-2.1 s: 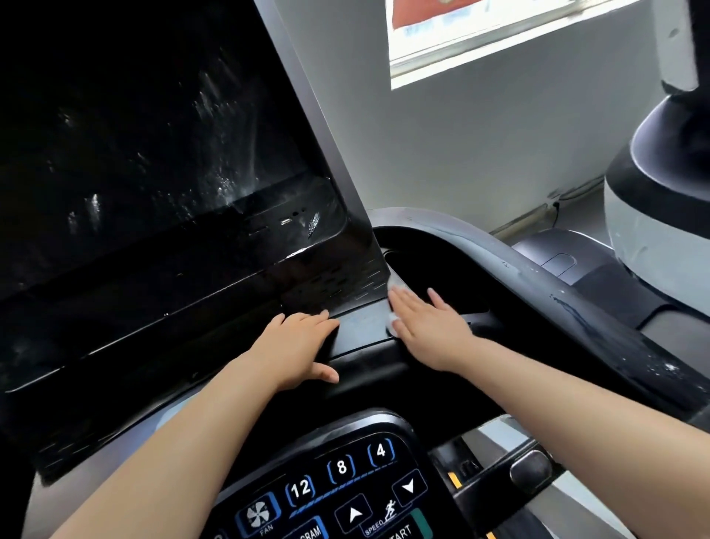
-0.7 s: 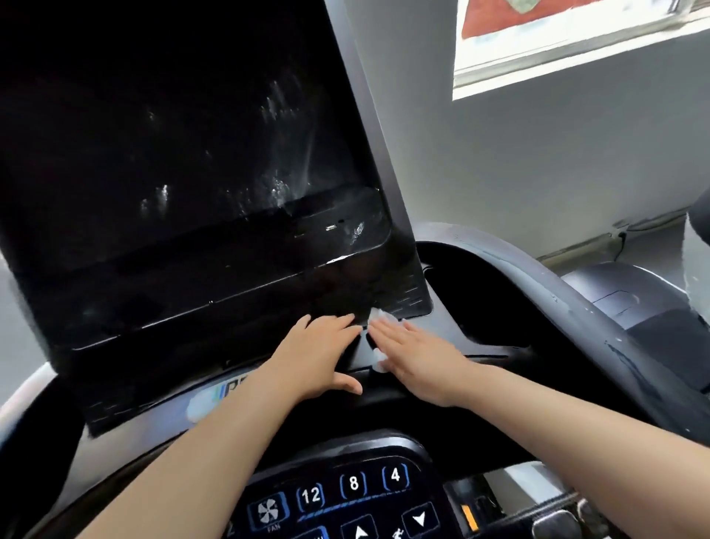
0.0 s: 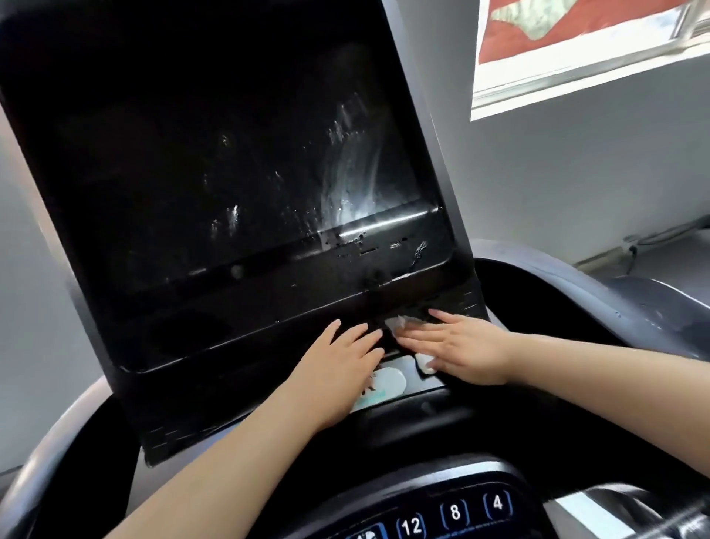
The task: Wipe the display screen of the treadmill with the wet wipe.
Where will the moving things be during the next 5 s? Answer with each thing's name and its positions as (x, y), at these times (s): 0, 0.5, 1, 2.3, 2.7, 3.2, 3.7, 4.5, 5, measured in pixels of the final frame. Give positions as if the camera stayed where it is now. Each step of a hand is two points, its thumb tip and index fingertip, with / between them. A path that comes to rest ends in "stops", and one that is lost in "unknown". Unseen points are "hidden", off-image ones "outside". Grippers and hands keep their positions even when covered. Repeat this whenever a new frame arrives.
white wet wipe: (407, 331) (304, 356) (275, 364) (264, 377) (320, 363) (314, 347) (365, 337) (461, 291) (482, 274)
left hand: (374, 371)/(390, 333) (263, 458)/(290, 408) (250, 463)/(285, 408) (254, 461)/(287, 416) (261, 439)/(292, 397) (320, 396)/(329, 361) (385, 401)/(382, 364) (425, 348)/(412, 342) (430, 307)/(434, 279)
right hand: (424, 357)/(395, 328) (336, 383)/(296, 366) (314, 368)/(274, 382) (299, 371)/(247, 383) (373, 355)/(317, 370) (366, 342)/(337, 344) (406, 384)/(359, 354) (468, 331)/(458, 300) (449, 305)/(467, 272)

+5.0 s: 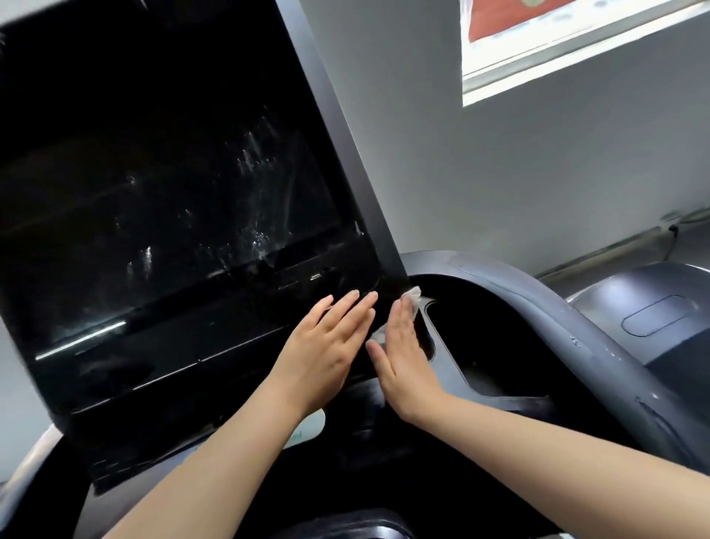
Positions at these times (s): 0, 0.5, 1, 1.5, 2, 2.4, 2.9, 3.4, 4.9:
white wet wipe: (407, 304) (364, 261) (336, 169) (352, 170) (375, 241) (329, 264) (347, 276) (311, 310) (290, 284)
left hand: (349, 343)/(362, 309) (302, 343)/(320, 306) (291, 310)/(282, 261) (315, 231)/(305, 172) (313, 299)/(309, 247) (286, 355)/(288, 319) (288, 377)/(287, 327) (268, 394)/(266, 338) (259, 386)/(248, 329)
right hand: (363, 343)/(398, 300) (359, 316)/(352, 269) (343, 215)/(331, 175) (335, 226)/(347, 172) (363, 302)/(368, 248) (335, 326)/(316, 278) (379, 298)/(347, 263) (357, 323)/(308, 293) (325, 324)/(305, 271)

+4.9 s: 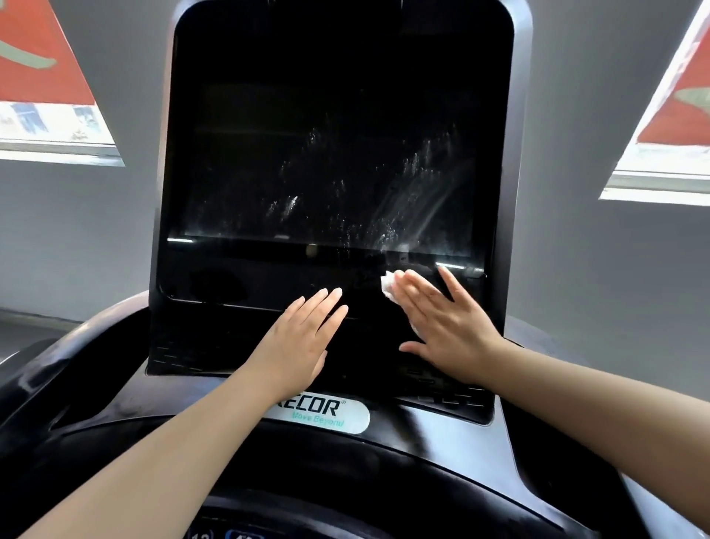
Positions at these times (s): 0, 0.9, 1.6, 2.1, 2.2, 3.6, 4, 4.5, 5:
white wet wipe: (390, 286) (420, 265) (251, 258) (233, 235) (189, 245) (238, 286) (246, 281) (312, 246) (325, 235)
left hand: (318, 360)/(337, 306) (281, 354)/(307, 308) (211, 320)/(231, 284) (186, 301)/(194, 265) (174, 295)/(175, 257) (147, 313)/(185, 279) (190, 320)/(226, 287) (215, 308)/(247, 276) (165, 313)/(194, 277)
right hand: (405, 337)/(408, 281) (382, 304)/(432, 262) (225, 292)/(266, 258) (201, 266)/(244, 236) (170, 277)/(207, 252) (227, 324)/(249, 280) (226, 317)/(259, 278) (276, 282)/(317, 245) (295, 270)/(335, 243)

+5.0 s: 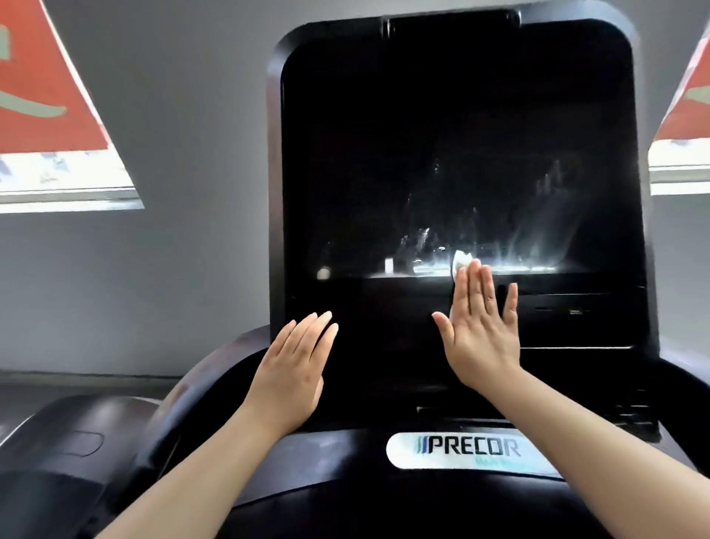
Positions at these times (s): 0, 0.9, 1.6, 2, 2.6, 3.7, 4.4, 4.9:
white wet wipe: (463, 263) (264, 249) (261, 83) (332, 21) (360, 22) (481, 2) (529, 24) (576, 13)
left hand: (309, 365)/(327, 322) (249, 335)/(266, 287) (254, 152)/(258, 102) (292, 81)/(289, 34) (306, 69)/(314, 29) (399, 43)/outside (508, 65)/(520, 10) (546, 89)/(557, 37)
right hand: (438, 304)/(467, 270) (266, 286)/(267, 243) (267, 102)/(256, 69) (323, 35)/(333, 7) (348, 28)/outside (473, 2)/(478, 6) (543, 13)/outside (573, 24)/outside

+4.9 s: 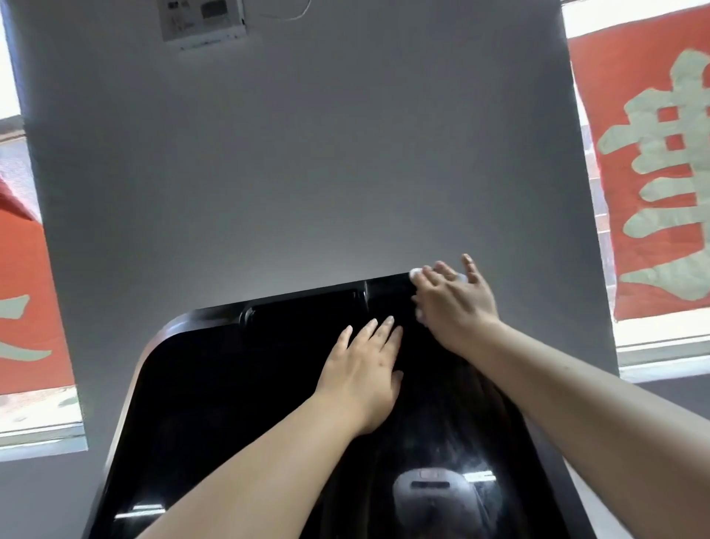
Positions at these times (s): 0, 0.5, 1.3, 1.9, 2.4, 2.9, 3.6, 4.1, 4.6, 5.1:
white wet wipe: (420, 283) (445, 286) (499, 371) (478, 276) (458, 293) (475, 304) (493, 332) (582, 522) outside outside
left hand: (401, 361)/(400, 311) (421, 365)/(412, 324) (424, 364)/(413, 328) (425, 361)/(413, 335) (425, 366)/(414, 328) (453, 435)/(447, 381) outside/(454, 504) outside outside outside
right hand: (418, 294)/(419, 265) (449, 297)/(444, 263) (496, 379)/(508, 324) (503, 302)/(486, 291) (443, 309)/(460, 270) (453, 326)/(481, 286) (464, 364)/(492, 315) outside/(581, 485) outside outside

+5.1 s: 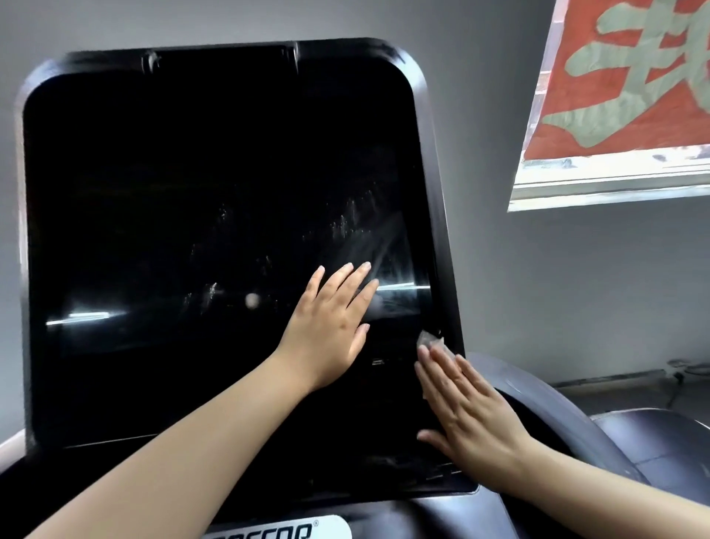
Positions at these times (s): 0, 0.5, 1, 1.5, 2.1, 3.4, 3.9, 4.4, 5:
white wet wipe: (430, 343) (394, 261) (361, 200) (385, 129) (317, 112) (147, 119) (87, 127) (77, 291) (90, 283)
left hand: (364, 324)/(362, 283) (340, 313)/(333, 273) (298, 281)/(291, 234) (271, 226)/(261, 172) (234, 217)/(218, 163) (105, 269)/(85, 227) (49, 278)/(14, 215) (22, 308)/(13, 252) (18, 332)/(25, 277)
right hand: (411, 414)/(418, 351) (365, 319)/(387, 273) (335, 246)/(360, 205) (348, 161)/(380, 124) (278, 153)/(313, 113) (123, 167)/(142, 117) (79, 175)/(91, 126) (85, 348)/(99, 298) (91, 346)/(106, 296)

